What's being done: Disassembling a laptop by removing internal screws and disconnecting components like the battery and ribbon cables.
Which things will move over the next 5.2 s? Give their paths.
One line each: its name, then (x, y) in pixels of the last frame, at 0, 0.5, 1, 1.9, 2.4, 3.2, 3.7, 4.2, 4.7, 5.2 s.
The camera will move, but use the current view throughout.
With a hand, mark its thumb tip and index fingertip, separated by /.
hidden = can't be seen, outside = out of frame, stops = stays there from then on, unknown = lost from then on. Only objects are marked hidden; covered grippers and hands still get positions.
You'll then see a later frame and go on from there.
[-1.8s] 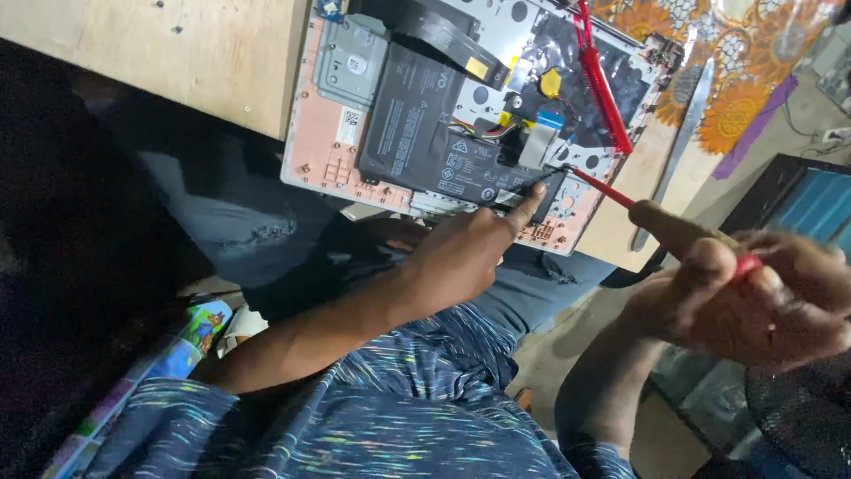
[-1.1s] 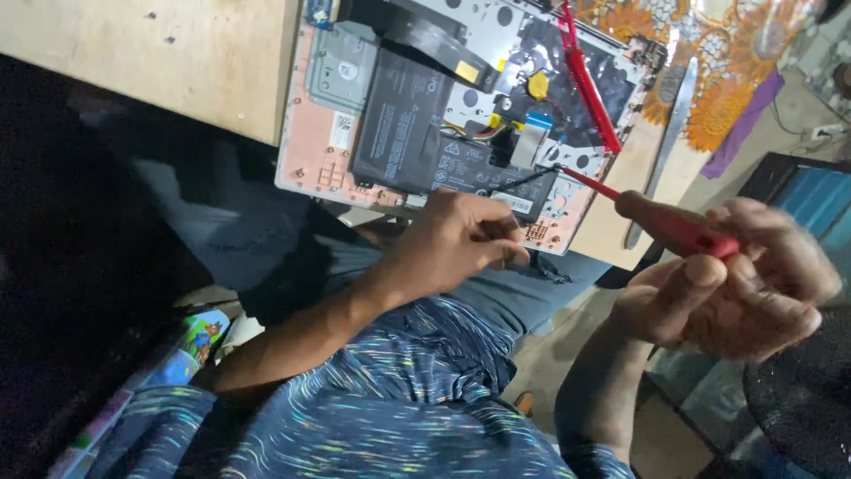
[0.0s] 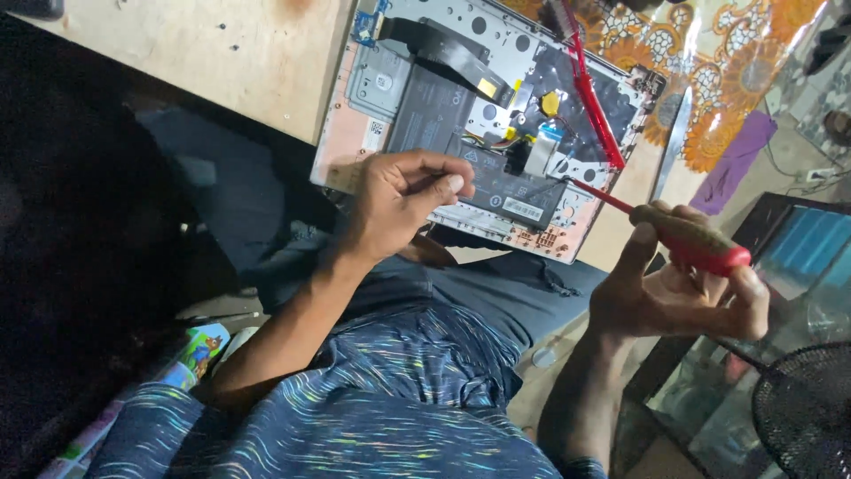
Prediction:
red screwdriver with tan grip: (662, 225) (623, 276) (594, 268) (582, 269) (582, 262) (684, 296) (669, 291) (634, 259) (616, 238) (587, 80)
black ribbon cable: (445, 45) (445, 45) (445, 45) (445, 45) (445, 45) (434, 46) (445, 49) (435, 43) (403, 27) outside
tiny screw: hidden hidden (465, 189) (471, 180) (468, 176) (568, 195) (545, 194) (507, 176) (488, 125) (464, 56)
left hand: (460, 191)/(468, 173) (457, 194)/(460, 177) (456, 198)/(461, 176) (460, 198)/(465, 175) (459, 195)/(461, 172) (528, 132)/(537, 93) (487, 133)/(490, 109) (416, 147)/(422, 128) (416, 74)/outside (415, 83)/outside
right hand: (661, 218)/(740, 265) (633, 279)/(726, 340) (601, 279)/(692, 336) (575, 276)/(673, 342) (584, 273)/(665, 332) (697, 306)/(780, 388) (681, 305)/(769, 377) (646, 272)/(745, 335) (634, 245)/(701, 296) (606, 91)/(686, 108)

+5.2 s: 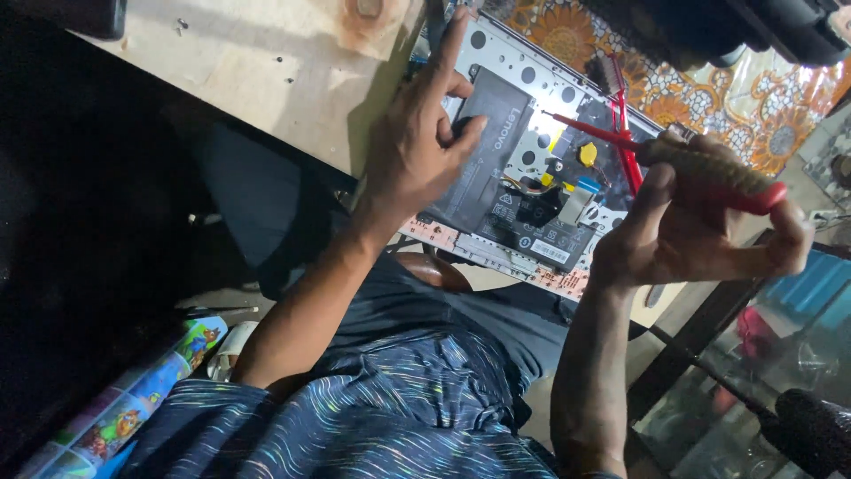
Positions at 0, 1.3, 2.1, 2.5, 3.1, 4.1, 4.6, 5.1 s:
red screwdriver with tan grip: (668, 156) (631, 128) (619, 125) (607, 131) (599, 131) (597, 123) stops
black ribbon cable: (436, 20) (421, 28) (420, 29) (422, 31) (422, 35) (503, 73) (506, 65) (429, 24)
tiny screw: (543, 112) (510, 100) (505, 98) (508, 98) (502, 99) hidden hidden hidden
left hand: (476, 120)/(460, 28) (468, 119)/(456, 34) (467, 119)/(454, 36) (467, 119)/(455, 38) (469, 120)/(454, 39) (500, 131)/(510, 85) (508, 116)/(514, 82) (501, 103)/(512, 90)
right hand: (680, 165)/(779, 210) (648, 122)/(727, 155) (630, 117)/(705, 155) (617, 118)/(689, 174) (610, 125)/(673, 174) (608, 107)/(669, 157) (623, 115)/(664, 146) (624, 108)/(685, 147)

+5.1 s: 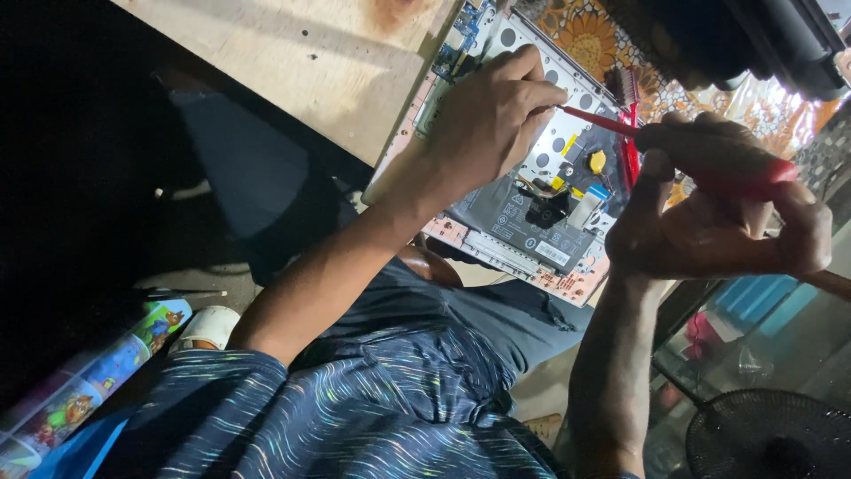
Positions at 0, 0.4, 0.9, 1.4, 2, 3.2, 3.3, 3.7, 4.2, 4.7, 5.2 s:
red screwdriver with tan grip: (674, 144) (685, 159) (678, 159) (685, 161) (666, 161) (675, 136) (675, 136) (663, 127) (668, 113) (668, 105) (668, 146)
black ribbon cable: (487, 20) (491, 22) (489, 23) (481, 20) (486, 22) (488, 31) (483, 31) (493, 26) (488, 22) (499, 16) (549, 83)
left hand: (543, 109)/(557, 99) (544, 114)/(555, 109) (546, 119)/(550, 110) (551, 118)/(550, 111) (551, 125)/(545, 118) (541, 119)/(549, 101) (541, 119)/(549, 101) (543, 120)/(549, 109) (536, 117)/(537, 112) stops
right hand: (685, 133)/(778, 184) (685, 147)/(796, 209) (682, 155)/(789, 208) (691, 155)/(806, 216) (669, 136)/(766, 213) (684, 117)/(784, 167) (681, 118)/(783, 168) (674, 121)/(761, 153) (709, 116)/(792, 124) (713, 102)/(788, 114) (708, 132)/(723, 153)

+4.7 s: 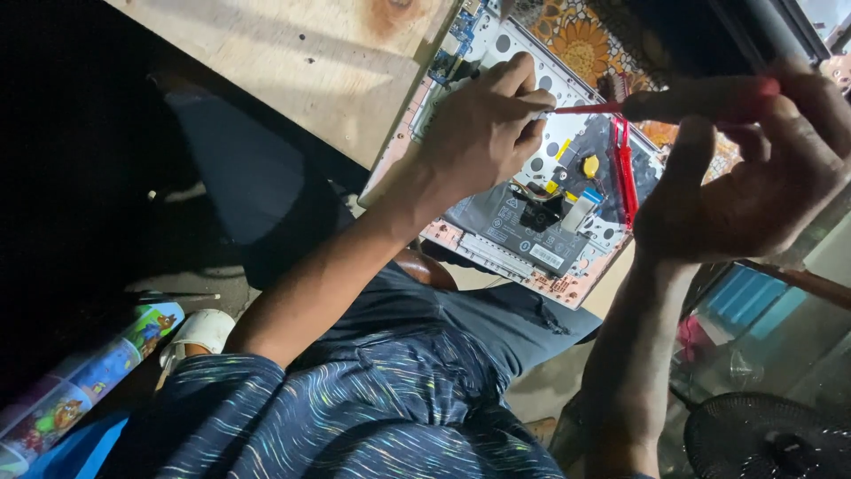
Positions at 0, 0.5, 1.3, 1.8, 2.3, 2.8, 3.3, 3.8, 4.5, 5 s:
red screwdriver with tan grip: (662, 105) (662, 146) (667, 127) (662, 126) (653, 133) (654, 123) (642, 117) (644, 108) (645, 115) (652, 125)
black ribbon cable: (495, 16) (544, 83) (549, 84) (547, 88) (544, 85) (543, 84) (531, 43) (544, 70) (549, 65) (542, 46)
left hand: (534, 115)/(533, 113) (533, 118)/(536, 111) (538, 115)/(539, 106) (536, 116)/(533, 102) (520, 105)/(542, 77) (518, 108)/(543, 77) (519, 107)/(550, 29) (518, 107)/(519, 95) (526, 106)/(522, 99) (528, 110)/(528, 95)
right hand: (706, 103)/(779, 115) (700, 132)/(715, 153) (729, 159)/(758, 140) (729, 137)/(748, 140) (726, 123)/(732, 155) (730, 120)/(732, 126) (717, 111)/(787, 78) (696, 97)/(715, 113) (714, 113)/(725, 118) (726, 107)/(824, 114)

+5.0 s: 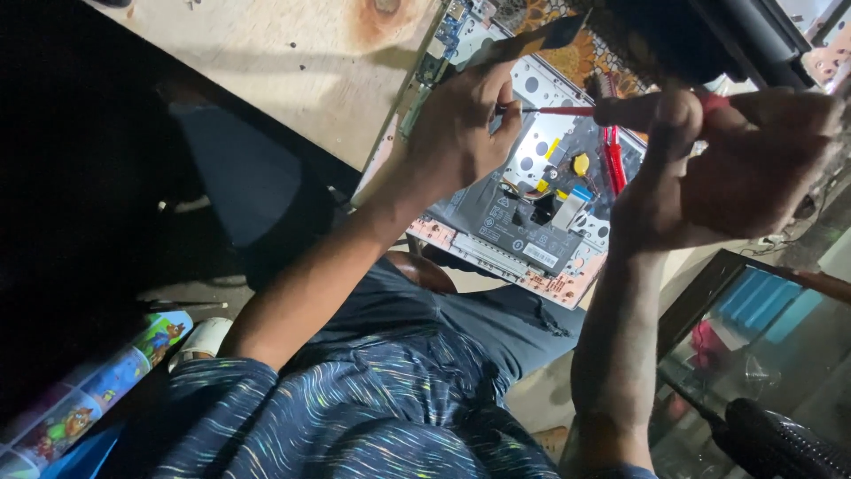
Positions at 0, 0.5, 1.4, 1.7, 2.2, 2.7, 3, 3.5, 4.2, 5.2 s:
red screwdriver with tan grip: (625, 112) (620, 110) (626, 113) (621, 113) (614, 113) (612, 123) (616, 115) (753, 206) (688, 245) (611, 245)
black ribbon cable: (519, 45) (528, 65) (529, 64) (529, 66) (530, 73) (533, 80) (550, 71) outside stops
left hand: (512, 108)/(510, 93) (512, 106)/(515, 87) (511, 108)/(508, 101) (511, 111)/(511, 101) (507, 110)/(517, 82) (509, 113)/(515, 90) (526, 115)/(522, 116) (519, 164)/(544, 148) (335, 55)/(353, 30) (464, 182)/(472, 172)
right hand: (697, 90)/(787, 87) (685, 98)/(697, 93) (682, 102)/(723, 117) (676, 94)/(740, 94) (651, 97)/(688, 126) (628, 72)/(665, 134) (632, 96)/(688, 109) (779, 208)/(812, 234) (704, 257)/(793, 300) (621, 258)/(721, 280)

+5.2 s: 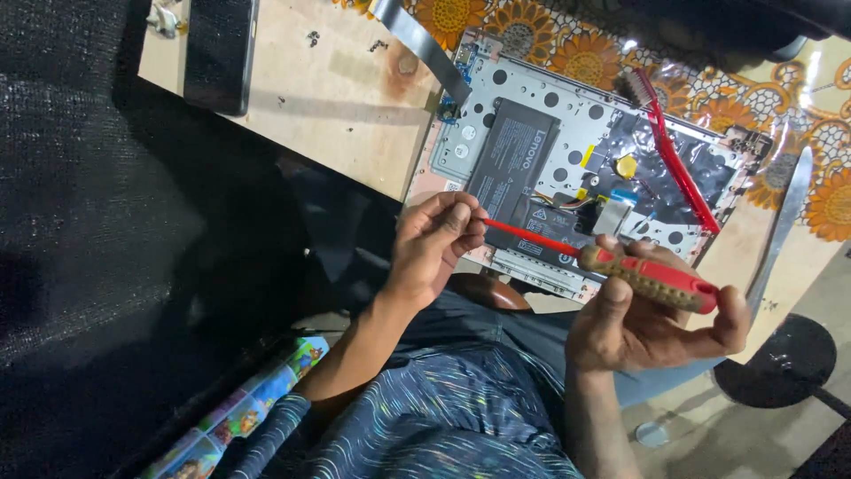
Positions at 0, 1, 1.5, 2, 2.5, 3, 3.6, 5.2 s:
red screwdriver with tan grip: (605, 261) (566, 264) (560, 258) (522, 259) (501, 255) (440, 244) (442, 240) (455, 253)
tiny screw: (479, 220) (460, 205) (450, 205) (421, 232) (413, 231) hidden hidden hidden
left hand: (464, 214)/(472, 204) (450, 211)/(463, 200) (440, 214)/(453, 198) (430, 236)/(436, 216) (427, 239)/(433, 216) (424, 241)/(428, 216) (419, 234)/(427, 218) (431, 244)/(428, 219)
right hand: (623, 273)/(728, 290) (579, 294)/(657, 314) (583, 277)/(665, 296) (549, 267)/(611, 275) (521, 267)/(581, 270) (447, 264)/(453, 245) (456, 276)/(477, 253) (466, 301)/(510, 266)

